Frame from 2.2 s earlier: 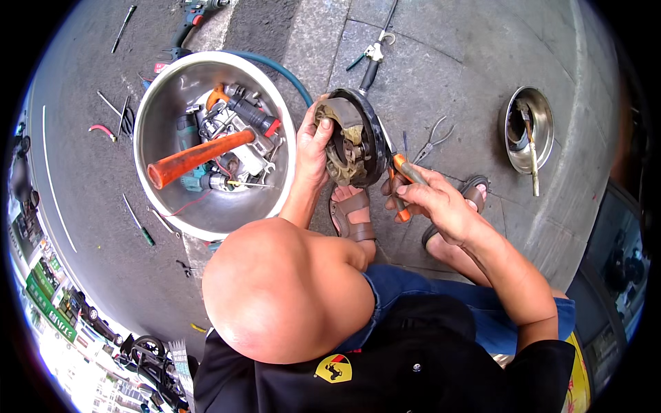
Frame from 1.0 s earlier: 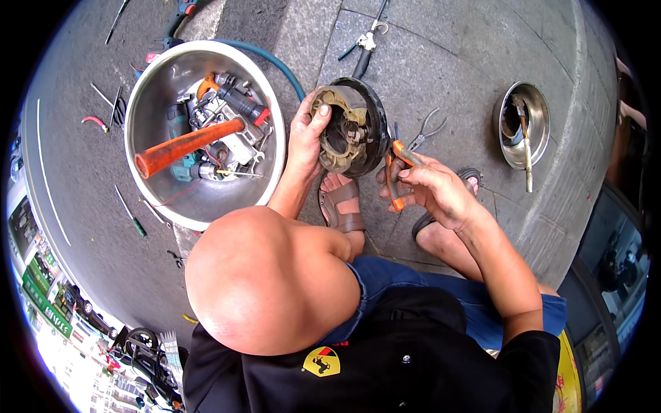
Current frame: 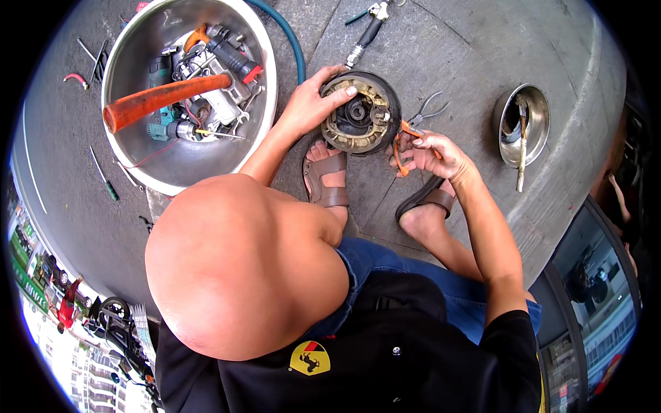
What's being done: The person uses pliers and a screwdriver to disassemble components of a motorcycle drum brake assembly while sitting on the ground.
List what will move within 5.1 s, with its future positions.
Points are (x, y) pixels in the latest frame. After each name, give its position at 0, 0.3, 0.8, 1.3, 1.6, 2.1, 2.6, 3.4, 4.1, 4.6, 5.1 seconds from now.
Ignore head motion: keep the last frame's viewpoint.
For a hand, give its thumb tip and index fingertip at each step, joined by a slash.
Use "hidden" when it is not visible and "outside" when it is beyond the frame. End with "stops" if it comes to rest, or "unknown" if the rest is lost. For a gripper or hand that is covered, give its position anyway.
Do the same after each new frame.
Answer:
orange-handled needle-nose pliers: (404, 134) (398, 126) (413, 108) (402, 120) (400, 121) (393, 121) (395, 115) (390, 118) stops
left hand: (354, 89)/(343, 71) (354, 107)/(346, 70) (361, 95)/(369, 74) (357, 96)/(364, 72) (358, 95)/(352, 72) (358, 97)/(365, 73) (357, 96)/(366, 74) stops
right hand: (417, 141)/(395, 140) (410, 127)/(392, 135) (423, 108)/(411, 119) (403, 131)/(394, 131) (399, 136)/(393, 140) (403, 129)/(390, 138) (408, 116)/(397, 130) (400, 115)/(387, 129) (397, 119)/(382, 132) (397, 120)/(378, 133) (394, 120)/(388, 133)

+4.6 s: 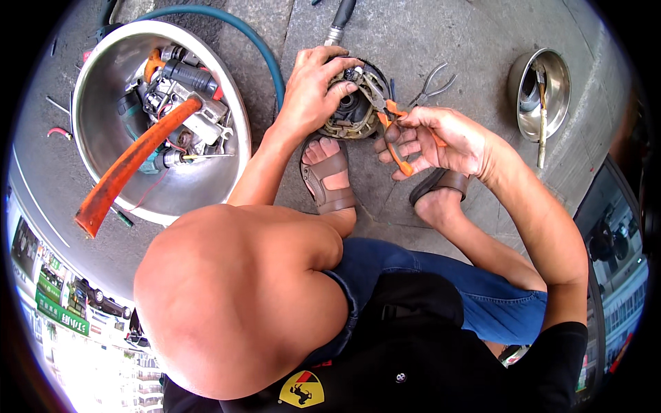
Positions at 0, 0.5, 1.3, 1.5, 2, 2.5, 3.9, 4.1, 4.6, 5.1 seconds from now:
motorcycle drum brake assembly: (353, 99) (351, 99) (349, 98) (351, 98) (351, 98) (352, 96) (360, 147) (361, 146) (364, 147) (365, 151)
orange-handled needle-nose pliers: (390, 116) (389, 113) (382, 114) (385, 112) (379, 114) (411, 110) (403, 148) (401, 146) (401, 144) (395, 144)
right hand: (402, 115)/(382, 131) (399, 116)/(393, 131) (391, 114)/(376, 124) (392, 114)/(378, 126) (384, 122)/(372, 128) (419, 127)/(404, 126) (409, 170)/(403, 150) (406, 167)/(403, 148) (406, 169)/(405, 155) (402, 167)/(400, 153)

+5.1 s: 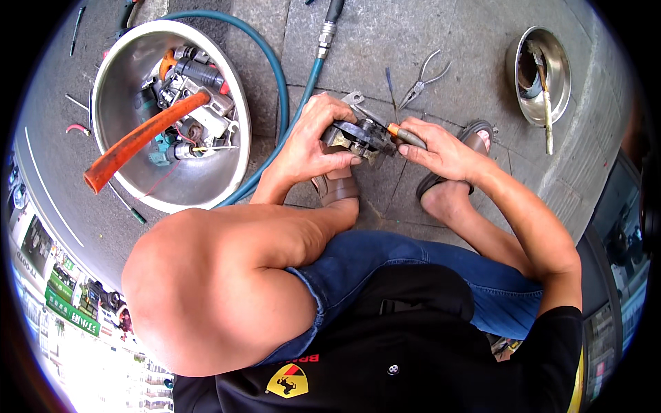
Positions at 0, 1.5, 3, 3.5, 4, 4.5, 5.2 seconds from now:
motorcycle drum brake assembly: (362, 134) (366, 130) (320, 94) (298, 97) (284, 87) (301, 96) (315, 73)
orange-handled needle-nose pliers: (393, 130) (401, 124) (377, 94) (341, 74) (319, 65) (327, 75) (364, 71)
left hand: (356, 162)/(351, 122) (364, 151)/(362, 115) (276, 62)/(299, 46) (245, 59)/(295, 50) (240, 60)/(283, 45) (234, 63)/(287, 39) (225, 78)/(301, 36)
right hand: (401, 152)/(399, 140) (407, 142)/(408, 135) (377, 67)/(363, 89) (334, 83)/(335, 116) (307, 74)/(322, 100) (345, 111)/(351, 119) (383, 129)/(380, 114)

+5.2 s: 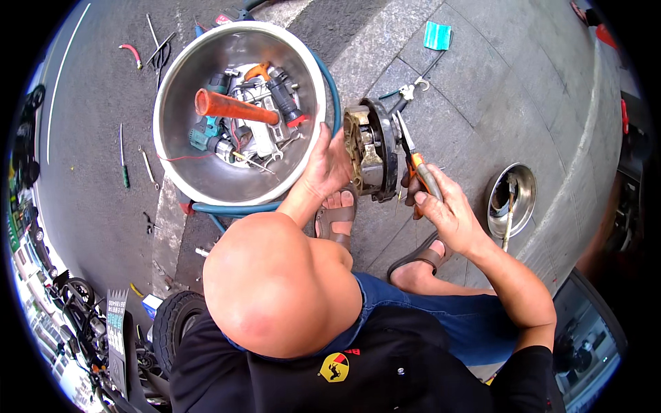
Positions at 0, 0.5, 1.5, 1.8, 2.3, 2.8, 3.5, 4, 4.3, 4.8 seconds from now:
motorcycle drum brake assembly: (372, 150) (367, 137) (365, 145) (365, 145) (366, 142) (391, 137) (433, 126) (390, 129) (365, 144) (366, 165)
orange-handled needle-nose pliers: (416, 162) (410, 157) (403, 163) (402, 163) (403, 168) (416, 185) (460, 189) (430, 160) (397, 157) (392, 181)
left hand: (319, 118)/(371, 120) (335, 114)/(371, 118) (339, 124)/(368, 127) (341, 125)/(370, 129) (346, 120)/(363, 120) (373, 119)/(369, 112) (429, 152)/(395, 91) (378, 129)/(376, 108) (353, 134)/(350, 116) (374, 189)/(353, 134)
right hand: (417, 196)/(411, 190) (405, 192)/(402, 180) (396, 193)/(392, 179) (396, 193)/(393, 181) (401, 187)/(392, 180) (427, 176)/(410, 166) (470, 172)/(441, 153) (431, 170)/(420, 165) (393, 177)/(391, 177) (384, 201)/(384, 197)

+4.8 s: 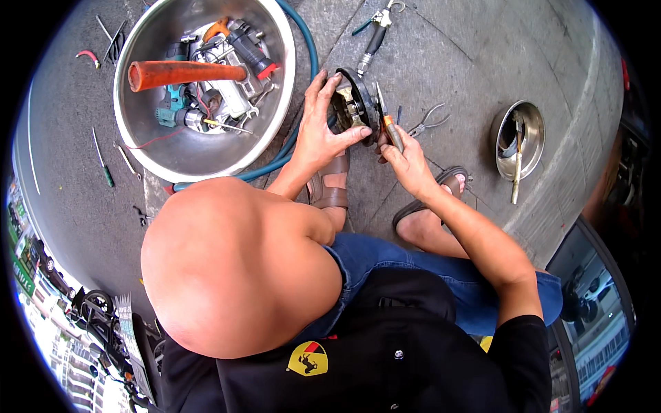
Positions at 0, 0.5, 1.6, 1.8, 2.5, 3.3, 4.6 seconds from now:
left hand: (368, 133)/(335, 74) (358, 134)/(317, 88) (374, 146)/(329, 90) (366, 143)/(322, 91) stops
right hand: (381, 146)/(380, 141) (372, 154)/(370, 150) (385, 153)/(376, 150) (378, 154)/(371, 152) stops

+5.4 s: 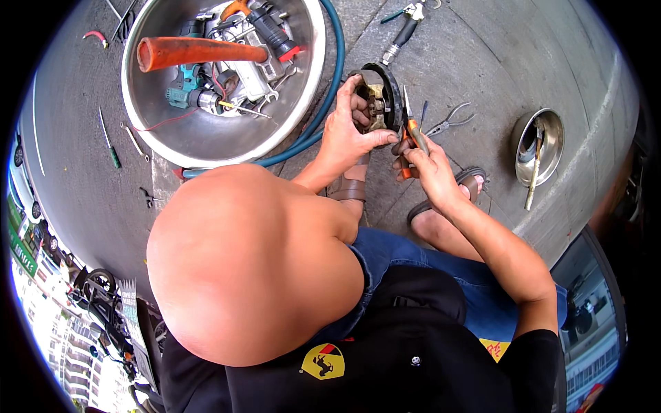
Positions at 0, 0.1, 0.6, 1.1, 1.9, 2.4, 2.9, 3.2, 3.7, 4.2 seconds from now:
orange-handled needle-nose pliers: (411, 128) (412, 128) (413, 131) (406, 121) (413, 110) (407, 111) (407, 112) (411, 112) (407, 109) (406, 109)
left hand: (399, 142)/(353, 79) (400, 142)/(354, 79) (387, 148)/(385, 73) (384, 139)/(370, 72) (396, 124)/(376, 63) (393, 123)/(368, 63) (393, 125)/(369, 65) (395, 126)/(373, 68) (392, 118)/(367, 63) (392, 119)/(365, 62)
right hand: (407, 149)/(399, 146) (407, 150)/(399, 146) (409, 153)/(400, 150) (400, 144)/(393, 142) (416, 115)/(400, 126) (410, 117)/(399, 132) (409, 121)/(399, 129) (416, 115)/(402, 130) (406, 116)/(397, 125) (403, 119)/(398, 124)

